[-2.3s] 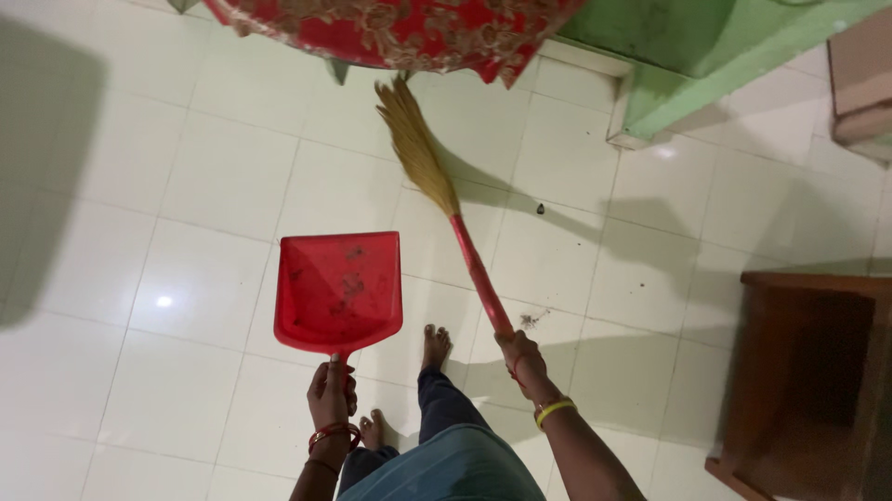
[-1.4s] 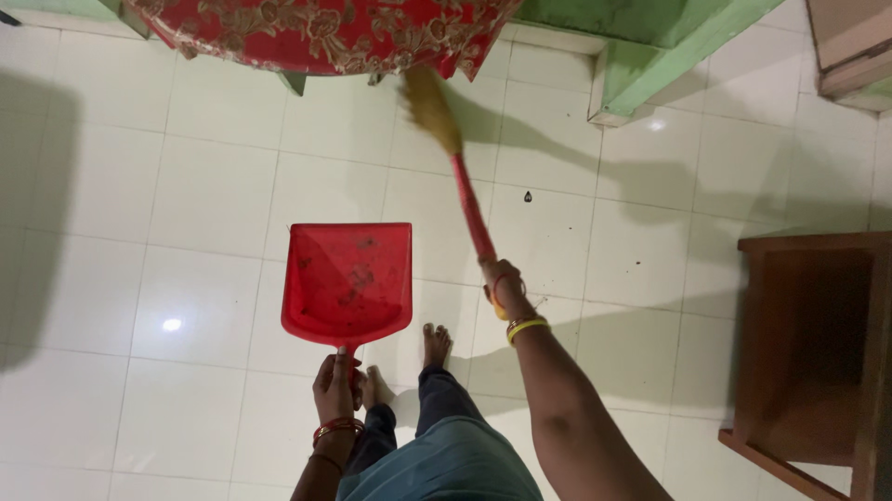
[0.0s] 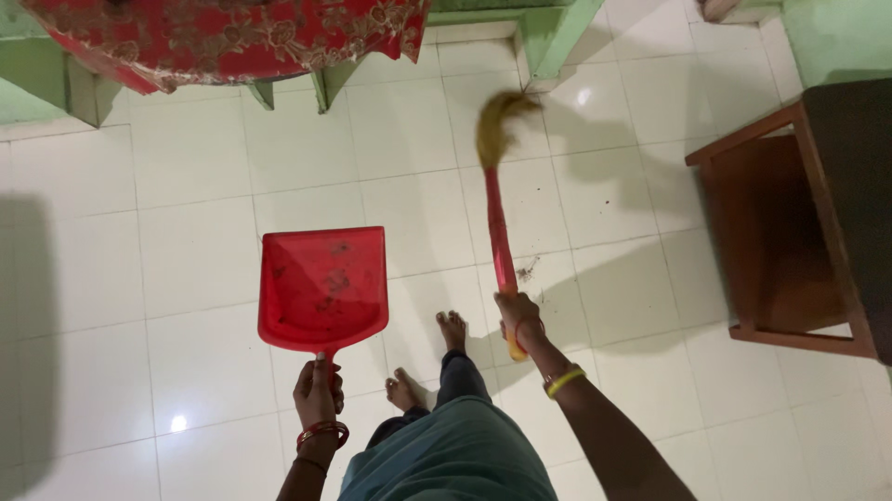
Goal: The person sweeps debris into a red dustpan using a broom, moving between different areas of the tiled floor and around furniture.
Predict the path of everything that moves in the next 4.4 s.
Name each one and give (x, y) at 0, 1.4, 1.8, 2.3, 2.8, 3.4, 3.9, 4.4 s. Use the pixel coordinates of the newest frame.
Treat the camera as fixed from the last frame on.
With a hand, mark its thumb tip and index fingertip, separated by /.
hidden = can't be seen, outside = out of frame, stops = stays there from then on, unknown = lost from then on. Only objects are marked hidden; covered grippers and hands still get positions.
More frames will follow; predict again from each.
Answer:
red plastic dustpan: (323, 288) (327, 303) (356, 295) (358, 302) (369, 296) (389, 299) stops
grass broom with red handle: (495, 202) (501, 231) (431, 210) (449, 144) (527, 169) (520, 246) (522, 228) (522, 236)
left hand: (319, 353)/(336, 372) (327, 365)/(343, 383) (356, 355)/(372, 370) (364, 363)/(381, 376) (371, 356)/(388, 369) (389, 359)/(404, 375) (391, 356)/(405, 373) (385, 359)/(397, 366)
right hand: (496, 293)/(503, 307) (521, 319)/(528, 336) (487, 305)/(504, 302) (481, 208)/(494, 217) (542, 232)/(546, 242) (558, 340)/(563, 356) (552, 333)/(555, 347) (525, 331)/(526, 347)

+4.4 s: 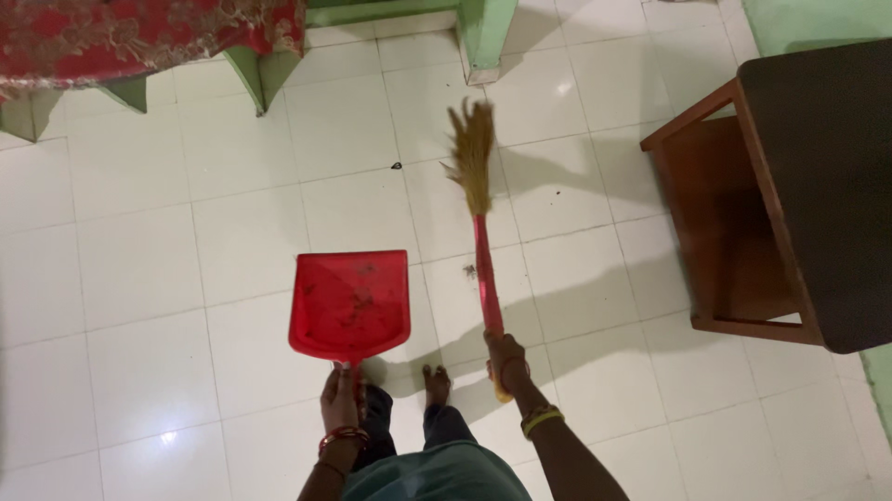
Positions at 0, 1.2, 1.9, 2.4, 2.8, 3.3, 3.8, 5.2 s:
red plastic dustpan: (350, 305) (404, 236) (479, 171) (487, 181) (501, 168) (473, 180) (458, 189) (485, 130)
grass broom with red handle: (481, 237) (467, 191) (518, 142) (529, 138) (537, 111) (513, 148) (500, 154) (548, 99)
small black hair clip: (396, 166) (396, 166) (396, 166) (396, 166) (396, 166) (396, 166) (375, 264) (270, 125)
left hand: (345, 366)/(358, 373) (376, 293)/(389, 297) (455, 243)/(454, 228) (438, 242)/(438, 218) (389, 248)/(388, 247) (376, 277)/(372, 278) (377, 263)/(361, 268) (333, 199)/(327, 205)
right hand: (488, 330)/(491, 346) (424, 315)/(423, 303) (469, 227)/(458, 225) (441, 243)/(445, 236) (452, 237)/(456, 223) (451, 252)/(449, 241) (443, 263)/(443, 246) (428, 198)/(431, 197)

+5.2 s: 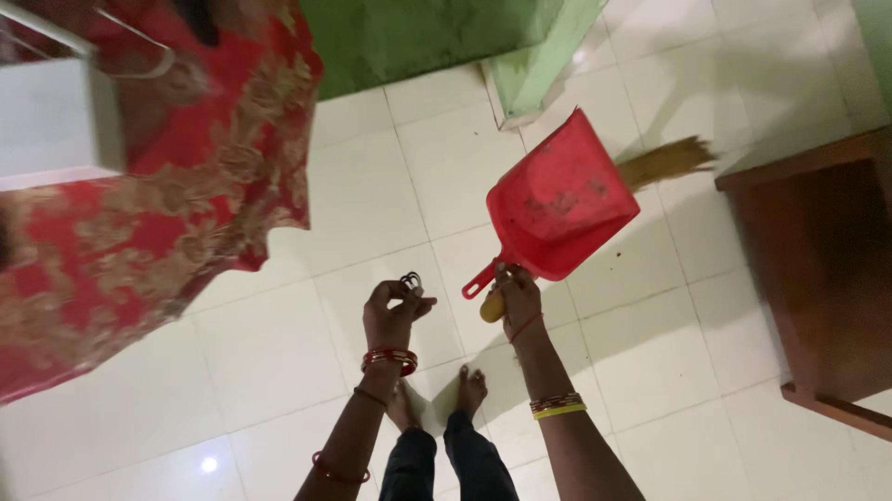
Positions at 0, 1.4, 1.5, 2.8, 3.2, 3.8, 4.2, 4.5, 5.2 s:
red plastic dustpan: (560, 202) (530, 157) (528, 156) (410, 194) (386, 276) (356, 343) (341, 363) (339, 368) (372, 357)
grass broom with red handle: (630, 175) (614, 155) (614, 153) (557, 209) (592, 226) (547, 266) (418, 250) (393, 229) (481, 196)
small black hair clip: (411, 284) (189, 40) (188, 34) (283, 64) stops
left hand: (417, 287)/(411, 292) (248, 100)/(243, 96) (246, 100)/(244, 94) (409, 239)/(419, 241) (381, 321)/(390, 324) (359, 388)/(367, 390) (358, 414)/(372, 418) (366, 419)/(378, 419) (399, 407)/(410, 413)
right hand: (500, 269)/(502, 266) (482, 220)/(482, 219) (480, 220)/(480, 220) (519, 245)/(518, 255) (553, 291)/(559, 298) (553, 409)/(558, 383) (464, 381)/(472, 359) (456, 311)/(459, 297) (504, 266)/(509, 278)

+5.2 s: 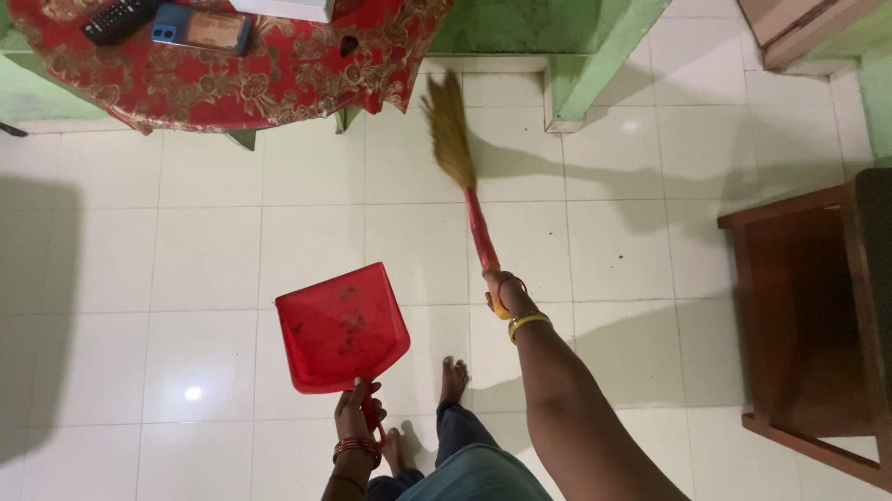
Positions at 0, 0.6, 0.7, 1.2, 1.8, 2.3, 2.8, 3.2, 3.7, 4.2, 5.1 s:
red plastic dustpan: (343, 330) (373, 326) (376, 329) (353, 340) (338, 351) (346, 359) (359, 354) (363, 358) (402, 359) (429, 358) (443, 382)
grass broom with red handle: (472, 206) (550, 259) (540, 252) (408, 266) (510, 281) (503, 253) (429, 333) (512, 323) (560, 281) (577, 307) (528, 327)
left hand: (357, 377)/(367, 385) (382, 376)/(392, 386) (383, 380)/(392, 392) (359, 393)/(371, 404) (336, 406)/(345, 428) (343, 413)/(349, 431) (354, 404)/(360, 420) (360, 407)/(367, 418) (402, 407)/(412, 419) (433, 413)/(443, 424) (439, 436)/(445, 450)
right hand: (484, 273)/(488, 285) (535, 345)/(537, 361) (533, 365)/(539, 379) (457, 344)/(477, 345) (525, 355)/(531, 373) (520, 359)/(525, 372) (461, 404)/(481, 408) (543, 424)/(566, 432) (601, 408)/(621, 413) (622, 402)/(640, 409) (607, 444)/(627, 444)

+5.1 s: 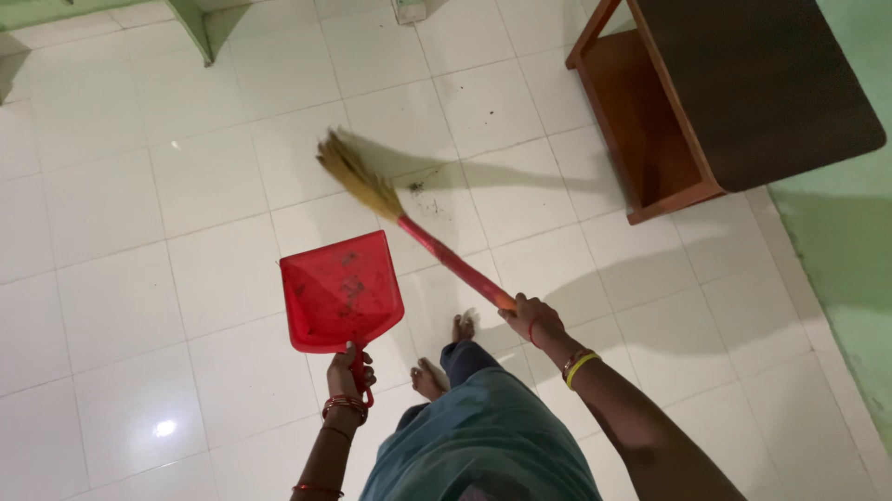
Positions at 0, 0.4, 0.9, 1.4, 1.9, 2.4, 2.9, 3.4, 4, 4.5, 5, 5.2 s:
red plastic dustpan: (341, 294) (342, 306) (349, 315) (374, 306) (379, 302) (360, 303) (330, 275) (304, 271) (258, 266) (208, 256) (196, 244) (182, 230)
grass broom with red handle: (414, 230) (439, 277) (515, 222) (486, 245) (552, 271) (511, 188) (385, 229) (412, 204) (355, 175) (297, 223) (296, 168) (299, 145)
left hand: (348, 340)/(358, 350) (350, 354)/(364, 359) (366, 359)/(379, 368) (393, 349)/(403, 354) (397, 344)/(406, 354) (379, 348)/(390, 357) (340, 323)/(350, 336) (319, 320)/(327, 333) (282, 312)/(296, 317) (241, 302)/(260, 309) (224, 291)/(240, 302) (209, 283)/(225, 289)
right hand: (500, 308)/(519, 306) (526, 349)/(546, 344) (569, 287)/(588, 293) (588, 325)/(603, 327) (659, 341)/(680, 339) (584, 283)/(603, 287) (460, 302)/(482, 300) (475, 276)/(494, 284) (459, 265)/(480, 263) (391, 251)/(408, 243) (374, 219)/(397, 221) (360, 202)/(383, 212)

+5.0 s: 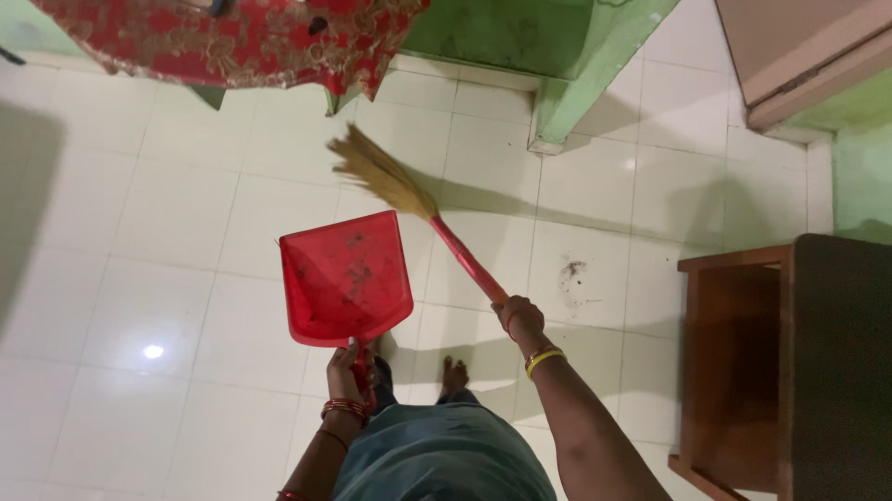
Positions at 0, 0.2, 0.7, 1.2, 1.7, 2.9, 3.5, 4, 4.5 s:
red plastic dustpan: (347, 280) (342, 263) (336, 239) (346, 225) (363, 225) (424, 220) (451, 243) (450, 241) (466, 242)
grass broom with red handle: (442, 228) (456, 210) (504, 232) (411, 280) (461, 288) (557, 281) (543, 441) (528, 404) (588, 401)
left hand: (351, 335)/(359, 350) (343, 322)/(352, 333) (324, 294)/(329, 310) (331, 278)/(336, 294) (347, 280)/(351, 295) (382, 254)/(377, 270) (404, 267)/(398, 280) (403, 267)/(397, 280) (424, 275)/(421, 285)
right hand: (491, 306)/(510, 315) (487, 285)/(501, 302) (502, 302)/(500, 318) (422, 396)/(423, 392) (461, 390)/(474, 406) (466, 392)/(475, 393) outside (438, 443)/(446, 453) (515, 436)/(515, 440)

